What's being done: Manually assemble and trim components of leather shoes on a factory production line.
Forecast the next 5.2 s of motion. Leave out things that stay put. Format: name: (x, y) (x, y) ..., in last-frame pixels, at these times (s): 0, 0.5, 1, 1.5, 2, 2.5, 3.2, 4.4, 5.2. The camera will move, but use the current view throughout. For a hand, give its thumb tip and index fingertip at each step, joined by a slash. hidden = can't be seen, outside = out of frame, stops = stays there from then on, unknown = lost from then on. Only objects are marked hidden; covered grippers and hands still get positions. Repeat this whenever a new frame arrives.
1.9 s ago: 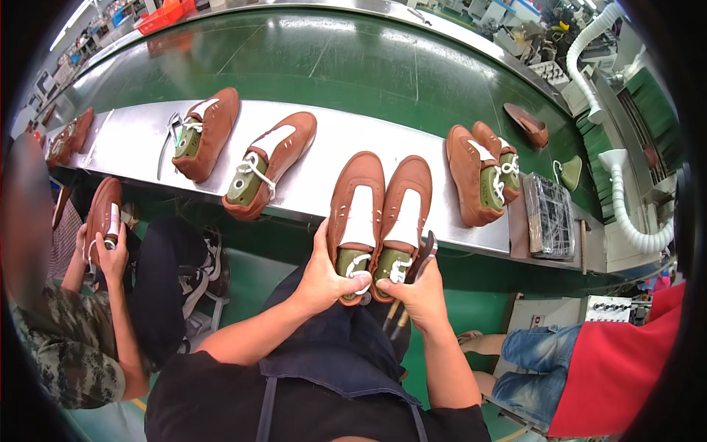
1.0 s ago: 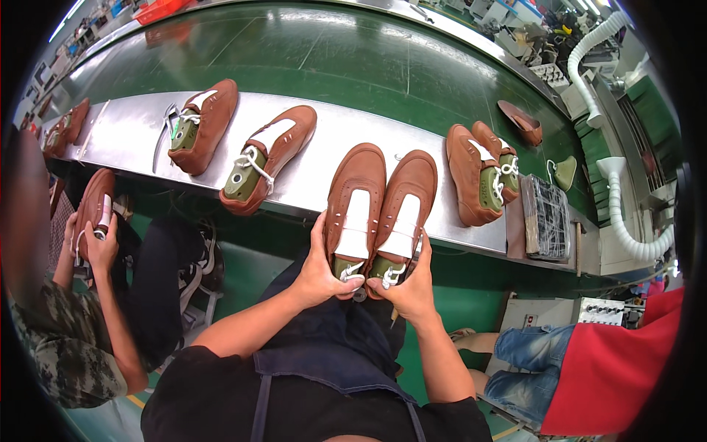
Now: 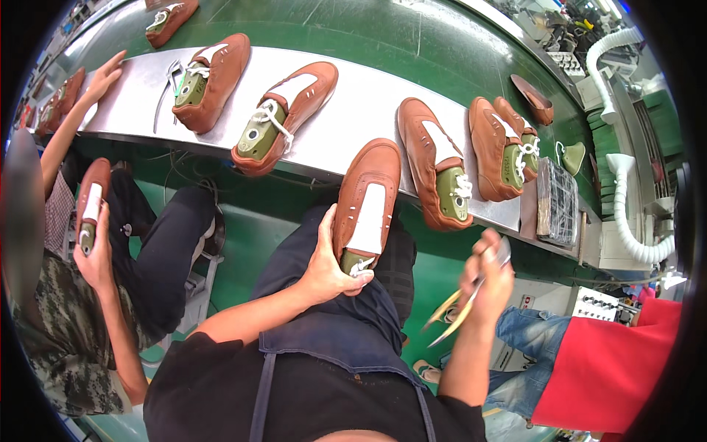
brown leather shoe on green last: (366, 210) (365, 218) (365, 220) (370, 223) (363, 221) (368, 222) (366, 213) (358, 198) (375, 132)
brown leather shoe on green last: (435, 164) (435, 164) (435, 164) (435, 164) (435, 164) (435, 164) (435, 164) (418, 197) (432, 137)
yellow-handled lasting pliers: (473, 290) (428, 237) (409, 165) (399, 183) (408, 172) (401, 173) (508, 189) (429, 251) (466, 180)
left hand: (372, 275)/(336, 206) (372, 283)/(334, 217) (371, 285)/(334, 218) (374, 286)/(337, 218) (371, 285)/(334, 219) (375, 285)/(337, 218) (375, 278)/(336, 210) (368, 266)/(333, 193) (392, 188)/(356, 123)
right hand: (488, 248)/(490, 231) (420, 265)/(421, 231) (417, 189)/(410, 143) (405, 201)/(397, 159) (415, 203)/(413, 158) (411, 203)/(401, 160) (488, 183)/(487, 191) (374, 262)/(405, 224) (415, 182)/(422, 170)

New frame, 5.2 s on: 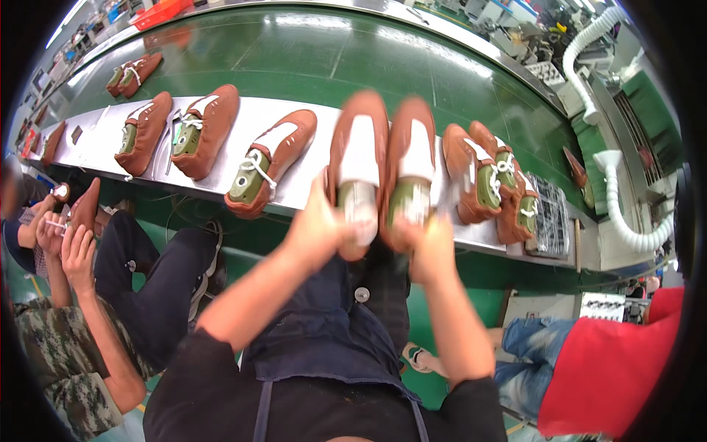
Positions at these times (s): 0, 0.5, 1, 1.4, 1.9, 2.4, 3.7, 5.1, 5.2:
brown leather shoe on green last: (358, 171) (330, 66) stops
brown leather shoe on green last: (410, 171) (294, 72) stops
yellow-handled lasting pliers: (444, 208) (547, 181) (522, 174) (496, 168) (457, 247) (450, 263) (494, 158) (437, 184) (437, 184)
brown leather shoe on green last: (472, 173) (472, 173) (463, 173) (440, 172) (393, 223) (372, 238) (431, 88) (363, 75) (363, 75)
brown leather shoe on green last: (496, 156) (496, 156) (491, 160) (475, 162) (439, 211) (432, 225) (401, 86) stops
brown leather shoe on green last: (270, 162) (270, 162) (270, 162) (270, 162) (270, 162) (270, 162) (270, 162) (270, 162) (291, 166)
left hand: (371, 222)/(337, 165) (438, 177)/(401, 152) (484, 183)/(470, 177) (467, 194)/(455, 183) (406, 273)/(373, 219) (373, 300)/(352, 232) (448, 102)/(422, 92) (215, 142)/(169, 124) (199, 138)/(157, 127)
right hand: (395, 215)/(403, 203) (524, 180)/(525, 184) (498, 167)/(499, 173) (468, 166)/(467, 175) (426, 243)/(433, 228) (417, 264)/(425, 247) (482, 141)/(469, 145) (342, 176)/(361, 151) (316, 207)/(345, 166)

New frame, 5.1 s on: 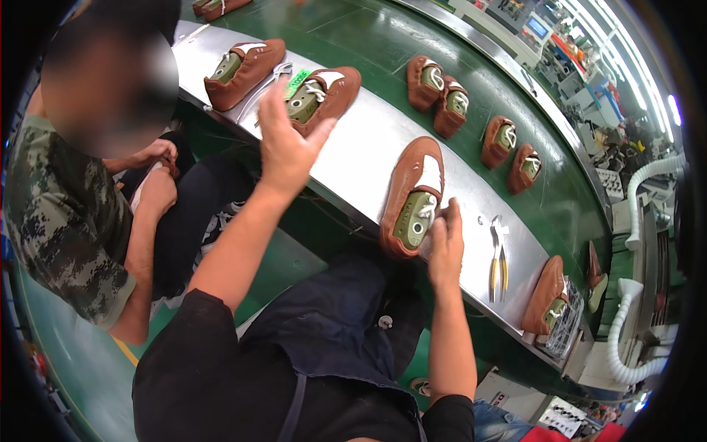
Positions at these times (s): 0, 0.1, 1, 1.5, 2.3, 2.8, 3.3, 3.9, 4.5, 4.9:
brown leather shoe on green last: (412, 197) (411, 197) (414, 192) (419, 188) (419, 188) (415, 193) (395, 261) (388, 275) (391, 259) (394, 193)
brown leather shoe on green last: (323, 99) (317, 104) (326, 96) (482, 211) (413, 293) (413, 294) (417, 295) (420, 298) (426, 284) (425, 256)
left hand: (331, 126)/(290, 81) (312, 111)/(270, 75) (307, 102)/(312, 97) (429, 284)/(438, 225) (396, 342)/(392, 284) (393, 210)/(391, 210) (376, 321)/(372, 275) (363, 333)/(366, 283) (372, 314)/(375, 267) (379, 247)/(358, 202)
right hand: (433, 218)/(453, 198) (404, 239)/(438, 208) (378, 227)/(431, 194) (495, 249)/(475, 206) (429, 310)/(411, 293) (434, 310)/(415, 292) (439, 311)/(418, 292) (438, 312)/(417, 295) (450, 297)/(428, 277) (452, 267)/(430, 250)

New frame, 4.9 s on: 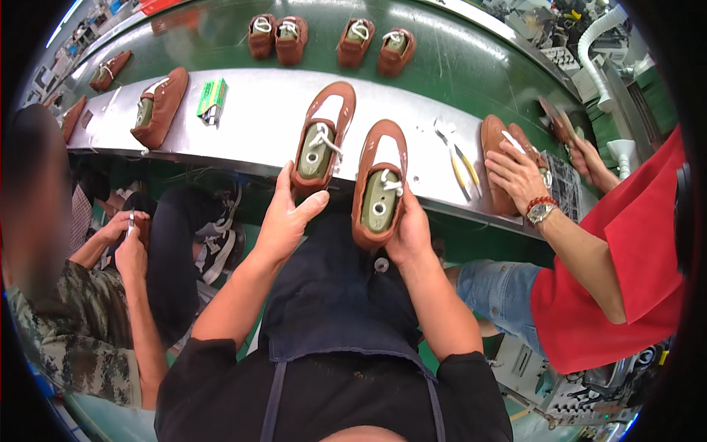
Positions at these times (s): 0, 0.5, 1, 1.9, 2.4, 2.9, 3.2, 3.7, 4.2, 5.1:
yellow-handled lasting pliers: (455, 156) (455, 156) (456, 161) (396, 264) (383, 267) (380, 270) (383, 273) (394, 276) (380, 243) (398, 242)
brown leather shoe on green last: (380, 182) (391, 184) (367, 219) (352, 269) (352, 273) stops
left hand: (320, 189)/(293, 162) (377, 240)/(401, 209) (379, 257)/(388, 193) (365, 244)/(371, 218) (366, 241)/(374, 223) (365, 243)/(373, 228) (366, 247)/(374, 232) (371, 234)/(375, 232) (366, 234)/(373, 231) (368, 254)/(370, 228)
right hand: (407, 180)/(379, 173) (418, 184)/(390, 173) (446, 182)/(467, 161) (390, 271)/(382, 264) (377, 268)/(375, 275) (371, 270)/(372, 278) (376, 273)/(376, 280) (388, 277)/(390, 281) (383, 263)/(389, 235) (383, 261)/(387, 231)

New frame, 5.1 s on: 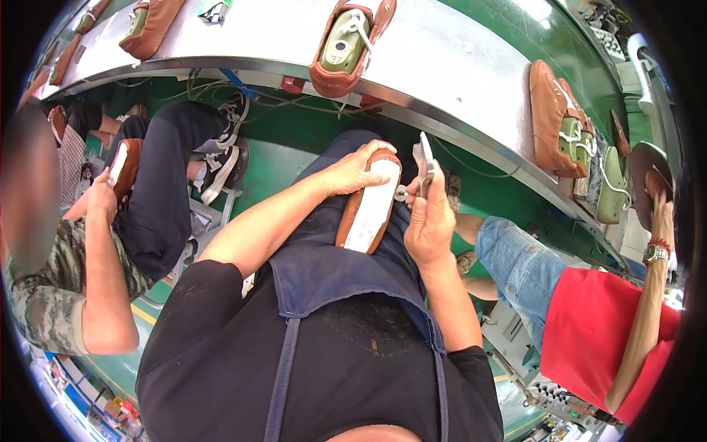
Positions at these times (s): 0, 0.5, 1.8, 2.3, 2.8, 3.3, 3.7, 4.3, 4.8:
yellow-handled lasting pliers: (425, 171) (390, 171) (424, 208) (424, 217) (423, 232) (421, 234) (402, 234) (398, 230) (422, 227)
brown leather shoe on green last: (369, 203) (367, 203) (386, 222) (382, 217) (375, 215) (382, 216) stops
left hand: (388, 181)/(392, 152) (386, 180)/(389, 151) (395, 227)/(387, 196) (379, 195)/(376, 189) (404, 191)/(397, 182) (383, 208)/(381, 195) (372, 211)/(376, 200) (386, 196)/(391, 185) (397, 201)/(400, 183)
right hand: (408, 191)/(418, 156) (395, 189)/(398, 154) (418, 192)/(409, 193) (415, 203)/(415, 205) (415, 233)/(414, 233) (414, 236)/(412, 228) (403, 241)/(394, 233) (395, 239)/(397, 244) (427, 241)/(423, 231)

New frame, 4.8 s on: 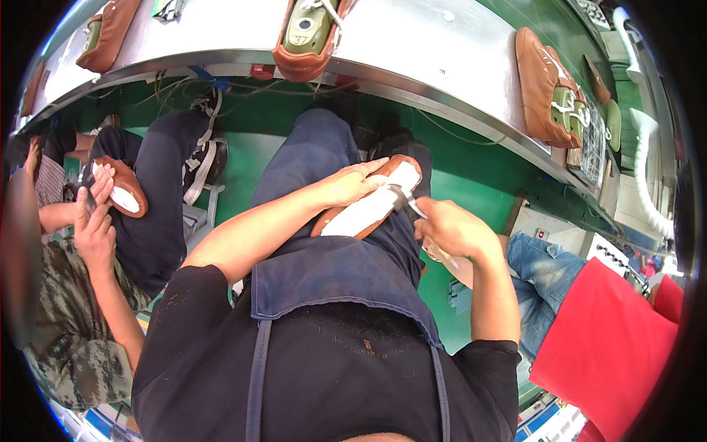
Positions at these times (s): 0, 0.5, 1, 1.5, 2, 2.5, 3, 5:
yellow-handled lasting pliers: (413, 207) (422, 159) (428, 167) (403, 179) (387, 183) (372, 205) (369, 199) (435, 219)
brown leather shoe on green last: (368, 199) (369, 200) (371, 200) (371, 200) (375, 200) (376, 197) (380, 199) (429, 188)
left hand: (384, 180)/(386, 161) (385, 182)/(385, 157) (385, 187)/(387, 158) (381, 193)/(382, 160) (379, 206)/(372, 167) (357, 233)/(351, 196) (359, 234)/(358, 207) (440, 170)/(420, 165)
right hand: (419, 222)/(414, 211) (425, 185)/(420, 144) (432, 190)/(435, 148) (415, 206)/(403, 165) (399, 217)/(391, 176) (389, 228)/(366, 193) (378, 233)/(362, 198) (434, 217)/(426, 203)

